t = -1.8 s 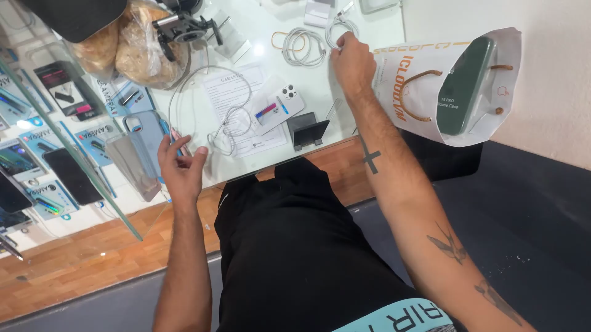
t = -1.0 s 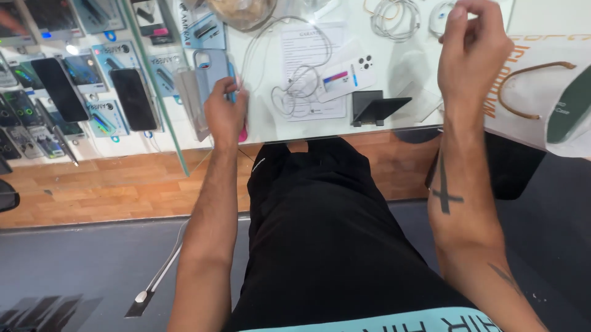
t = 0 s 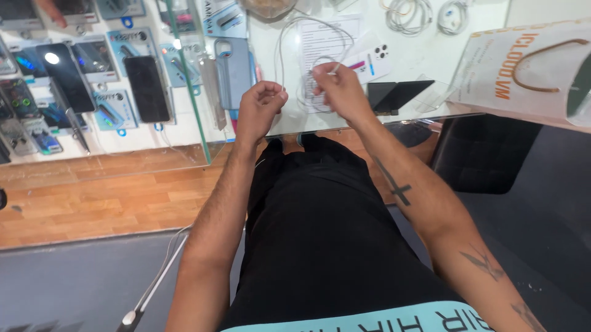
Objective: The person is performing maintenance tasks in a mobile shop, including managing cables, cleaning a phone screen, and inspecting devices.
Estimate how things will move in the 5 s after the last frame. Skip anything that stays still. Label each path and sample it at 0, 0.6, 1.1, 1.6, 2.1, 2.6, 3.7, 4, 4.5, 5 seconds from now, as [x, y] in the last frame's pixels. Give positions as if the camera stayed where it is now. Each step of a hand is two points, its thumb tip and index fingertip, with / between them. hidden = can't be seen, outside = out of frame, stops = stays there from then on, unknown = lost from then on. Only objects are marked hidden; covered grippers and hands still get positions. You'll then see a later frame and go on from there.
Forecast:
loose white charging cable: [319, 60] [458, 20] hidden hidden hidden hidden hidden hidden hidden hidden
thin grey charger cable: [173, 243] [161, 288] [171, 253] [185, 246] [173, 251] [166, 250] [142, 256] stops
left hand: [285, 93]/[282, 90] [291, 105]/[288, 95] [290, 151]/[288, 140] [249, 192]/[250, 193] [227, 211]/[227, 208] [188, 241]/[189, 239] [165, 221]/[166, 220] [99, 209]/[101, 206] [69, 239]/[76, 241] [82, 232]/[85, 226]
right hand: [316, 71]/[315, 72] outside outside outside [211, 269]/[207, 261] [137, 307]/[134, 291] [2, 291]/[30, 289] outside outside outside

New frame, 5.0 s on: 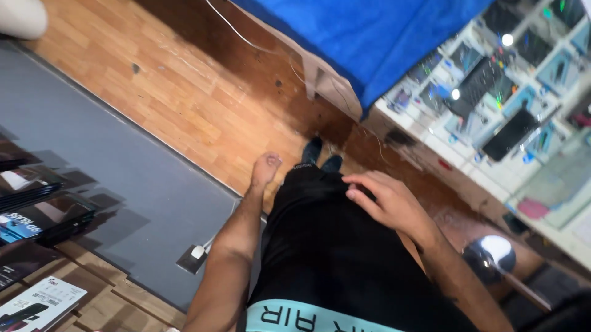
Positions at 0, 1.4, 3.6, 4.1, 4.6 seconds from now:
white USB charging cable: hidden hidden [417, 143] [414, 155] [410, 168]
left hand: [280, 160]/[279, 157] [295, 104]/[298, 102] unknown
right hand: [349, 192]/[343, 179] [321, 182]/[319, 179] [397, 111]/[395, 110] unknown

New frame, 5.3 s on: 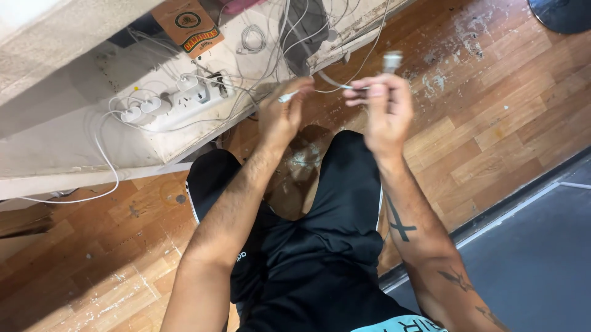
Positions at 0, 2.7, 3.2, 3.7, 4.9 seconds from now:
white USB charging cable: [340, 86] [371, 180] [347, 171] [339, 226] [293, 186]
left hand: [302, 88]/[312, 79] [273, 186]/[273, 180] [214, 169]/[198, 162] [260, 167]/[256, 166] [188, 81]/[184, 68]

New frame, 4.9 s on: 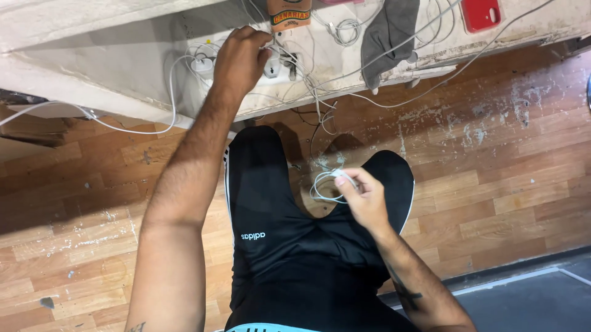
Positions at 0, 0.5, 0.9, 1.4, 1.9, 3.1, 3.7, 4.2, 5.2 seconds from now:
white USB charging cable: [329, 185] [326, 178] [323, 133] [321, 108] [330, 117] [330, 111] [362, 103] [554, 102] outside
white phone cable: [297, 63] [295, 63] [292, 61] [290, 63] [292, 90] hidden hidden hidden outside
left hand: [267, 51]/[269, 37] [259, 54]/[266, 51] [253, 55]/[261, 48] [257, 49]/[264, 44] [264, 82]/[274, 74] [268, 90]/[264, 59] [275, 87]/[277, 86] [327, 118]/[313, 98] unknown
right hand: [339, 179]/[337, 174] [328, 171]/[329, 165] [325, 105]/[329, 106] [296, 7]/[298, 11] [274, 25]/[288, 18] [270, 52]/[276, 48] [300, 129]/[305, 126] [579, 185]/[532, 166] outside

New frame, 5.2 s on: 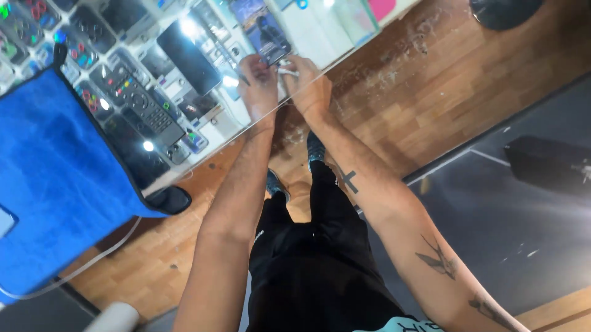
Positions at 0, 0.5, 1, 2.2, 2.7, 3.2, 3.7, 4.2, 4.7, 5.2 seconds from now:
white USB charging cable: [288, 74] [299, 76] [334, 112] [307, 141] [294, 129] [309, 130] [310, 127] [295, 61] [301, 79] [304, 84]
white phone cable: [275, 74] [270, 76] [312, 134] hidden hidden [207, 247] [308, 219] [288, 111] outside outside
left hand: [272, 68]/[260, 57] [271, 66]/[252, 48] [316, 134]/[317, 124] unknown
right hand: [287, 73]/[288, 57] [289, 73]/[284, 57] [308, 114]/[311, 106] [310, 95]/[310, 91] [309, 107]/[308, 103] [301, 76]/[299, 71] [292, 69]/[295, 71] [287, 67]/[292, 71] stops

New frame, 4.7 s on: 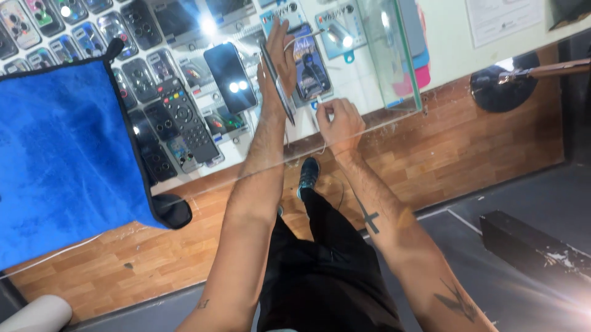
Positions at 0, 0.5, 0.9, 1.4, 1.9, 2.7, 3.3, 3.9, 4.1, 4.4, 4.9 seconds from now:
white USB charging cable: [319, 115] [320, 120] [322, 136] [319, 142] stops
white phone cable: [300, 39] [312, 37] [304, 38] [271, 137] [280, 220] [209, 271] [231, 295] outside outside outside outside
left hand: [288, 46]/[287, 24] [299, 38]/[297, 20] [294, 46]/[291, 23] [277, 128]/[284, 128] [277, 228]/[288, 233] [165, 282]/[157, 282] outside [187, 301]/[217, 302] outside outside [370, 316]/outside
right hand: [323, 107]/[326, 112] [320, 104]/[323, 110] [319, 109]/[324, 112] [324, 126]/[335, 125] [304, 178]/[304, 174] [272, 252]/[269, 251] [265, 265]/[264, 258] outside outside [285, 317]/[285, 301] outside

